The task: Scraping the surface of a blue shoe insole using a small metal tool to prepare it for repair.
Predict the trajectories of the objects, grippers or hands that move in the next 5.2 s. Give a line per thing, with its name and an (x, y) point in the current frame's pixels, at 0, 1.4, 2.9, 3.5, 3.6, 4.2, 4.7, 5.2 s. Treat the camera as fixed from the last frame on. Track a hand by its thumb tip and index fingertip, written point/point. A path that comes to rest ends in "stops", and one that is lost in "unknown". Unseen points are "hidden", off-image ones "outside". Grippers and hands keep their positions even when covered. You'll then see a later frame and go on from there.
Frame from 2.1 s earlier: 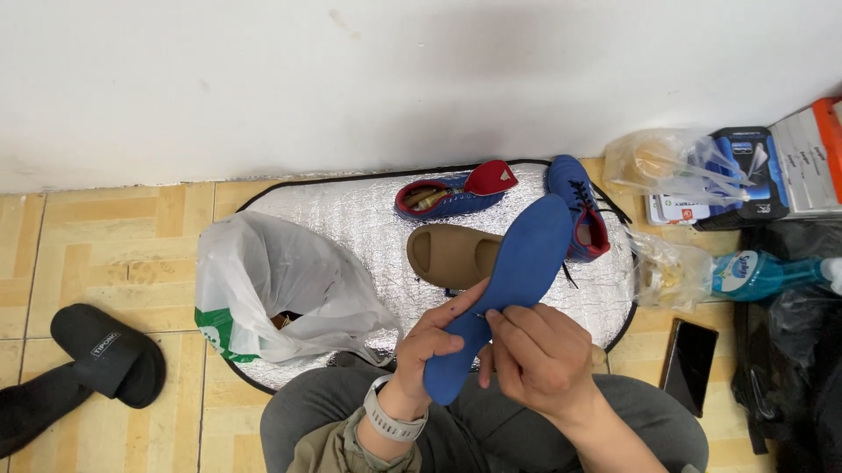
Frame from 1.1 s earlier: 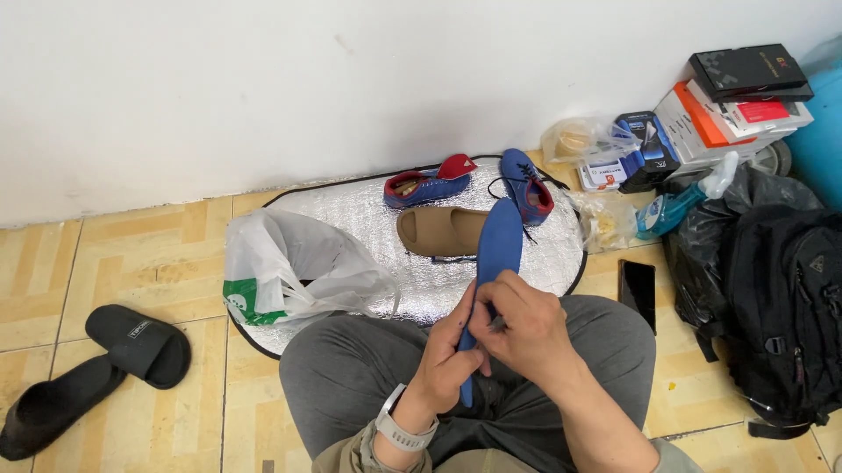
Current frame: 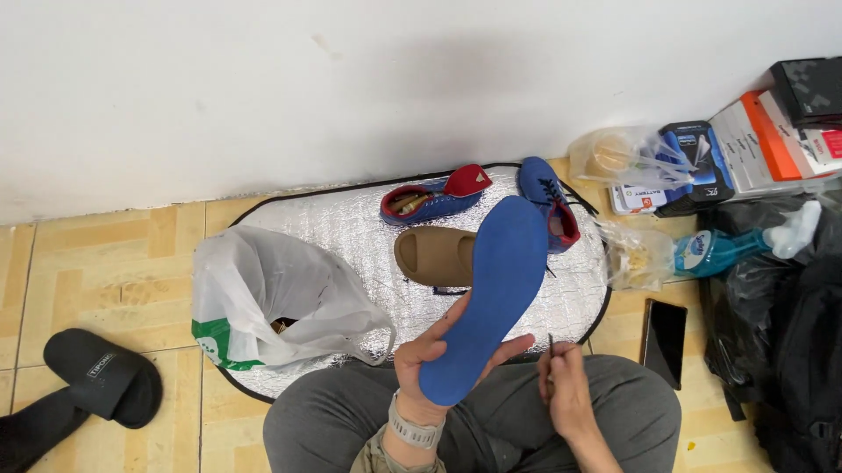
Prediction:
metal tool with wooden handle: (551, 349) (546, 290) (524, 319) (517, 310) (508, 316) (502, 325) (499, 333) (566, 310)
left hand: (442, 350)/(478, 287) (419, 379)/(480, 295) (433, 376)/(481, 300) (438, 377)/(483, 298) (437, 376)/(484, 299) (440, 376)/(480, 298) (439, 377)/(483, 298) (422, 379)/(474, 303)
right hand: (560, 359)/(549, 356) (560, 288)/(554, 289) (531, 329)/(520, 317) (536, 318)/(522, 311) (524, 329)/(514, 316) (517, 337)/(508, 329) (517, 346)/(504, 334) (569, 322)/(570, 318)

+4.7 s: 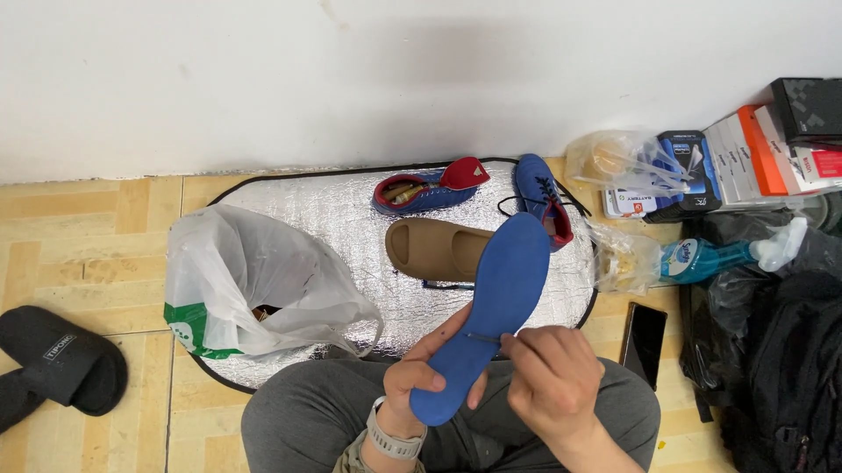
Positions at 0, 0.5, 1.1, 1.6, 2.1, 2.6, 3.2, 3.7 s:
blue shoe insole: (491, 317) (490, 320) (475, 343) (475, 357) stops
metal tool with wooden handle: (500, 342) (557, 318) (596, 327) (550, 302) (550, 312) (543, 328) (545, 327) (531, 335)
left hand: (435, 386)/(481, 304) (416, 387)/(471, 308) (445, 360)/(478, 290) (449, 354)/(500, 299) (450, 356)/(505, 305) (453, 360)/(499, 299) (455, 355)/(495, 294) (453, 352)/(491, 298)
right hand: (518, 356)/(506, 343) (559, 330)/(560, 326) (590, 343)/(600, 321) (568, 310)/(557, 286) (565, 312)/(550, 308) (568, 343)/(545, 325) (560, 338)/(549, 327) (553, 352)/(534, 335)

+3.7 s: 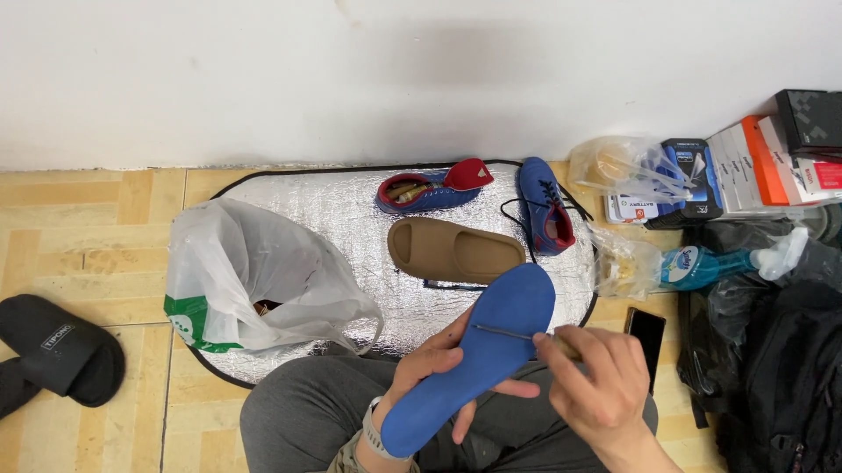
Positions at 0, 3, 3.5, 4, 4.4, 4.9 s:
blue shoe insole: (479, 357) (454, 294) stops
metal tool with wooden handle: (537, 339) (530, 312) (525, 326) (530, 324) (531, 325) (522, 318)
right hand: (558, 357)/(540, 339) (501, 311)/(501, 298) (493, 303)/(496, 300) (499, 298)/(501, 299) stops

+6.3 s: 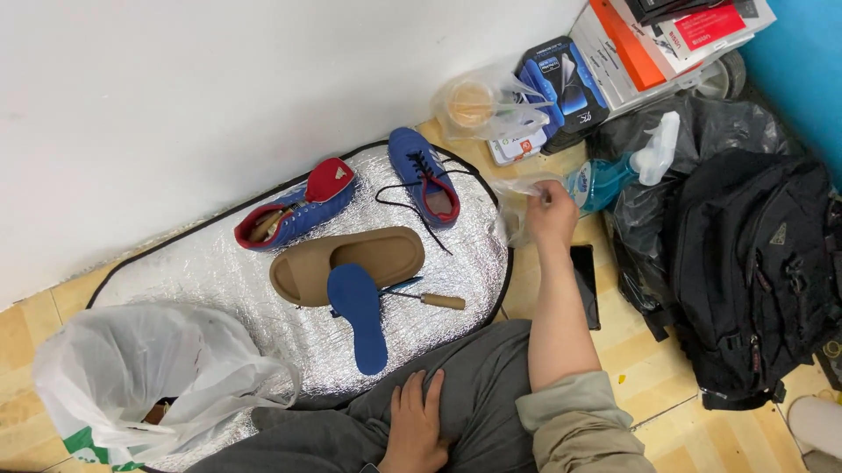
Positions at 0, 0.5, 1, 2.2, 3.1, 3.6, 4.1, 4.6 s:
small clear bag with yellow food: (521, 210) (521, 210) (521, 210) (552, 195) (524, 257) (512, 400) (509, 418) (525, 423)
clear outer plastic bag: (521, 205) (527, 205) (529, 205) (535, 228) stops
left hand: (439, 440)/(440, 373) (441, 437)/(438, 371) (441, 436)/(439, 370) (446, 435)/(437, 369) (471, 406)/(447, 331) (558, 432)/(560, 402) (553, 443)/(536, 414) (549, 452)/(526, 393)
right hand: (535, 195)/(537, 190) (559, 202)/(554, 192) (559, 200)/(556, 198) (540, 210)/(551, 195) (522, 270)/(529, 236) (514, 392)/(506, 341) (522, 458)/(506, 367) outside/(522, 377)

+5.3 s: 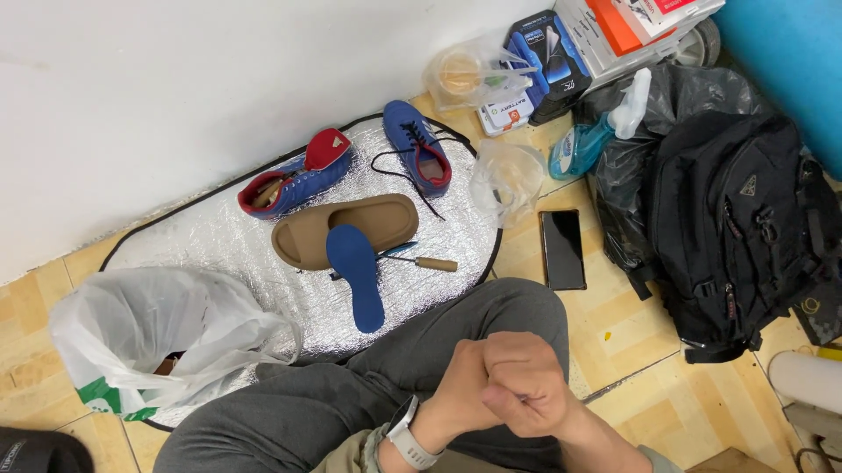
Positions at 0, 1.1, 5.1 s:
left hand: (530, 385)/(518, 372) (506, 376)/(494, 369) unknown
right hand: (477, 389)/(513, 402) (471, 386)/(466, 334) unknown

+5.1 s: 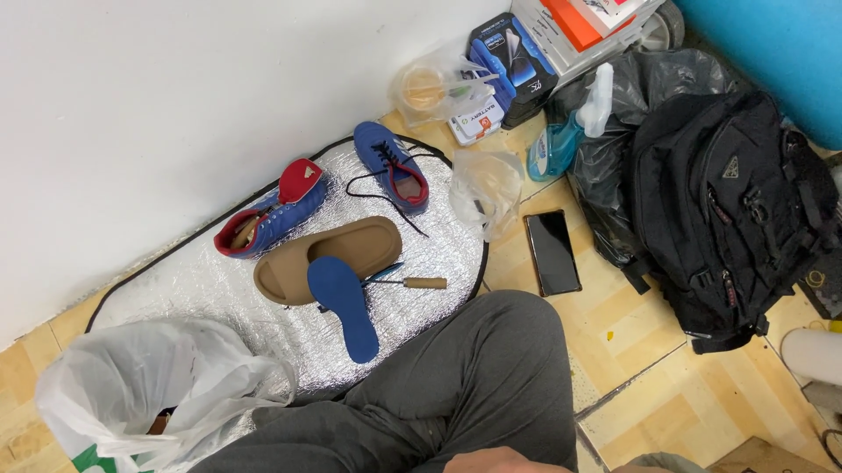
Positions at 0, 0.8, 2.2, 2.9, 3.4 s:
small clear bag with yellow food: hidden (477, 381) (495, 189) stops

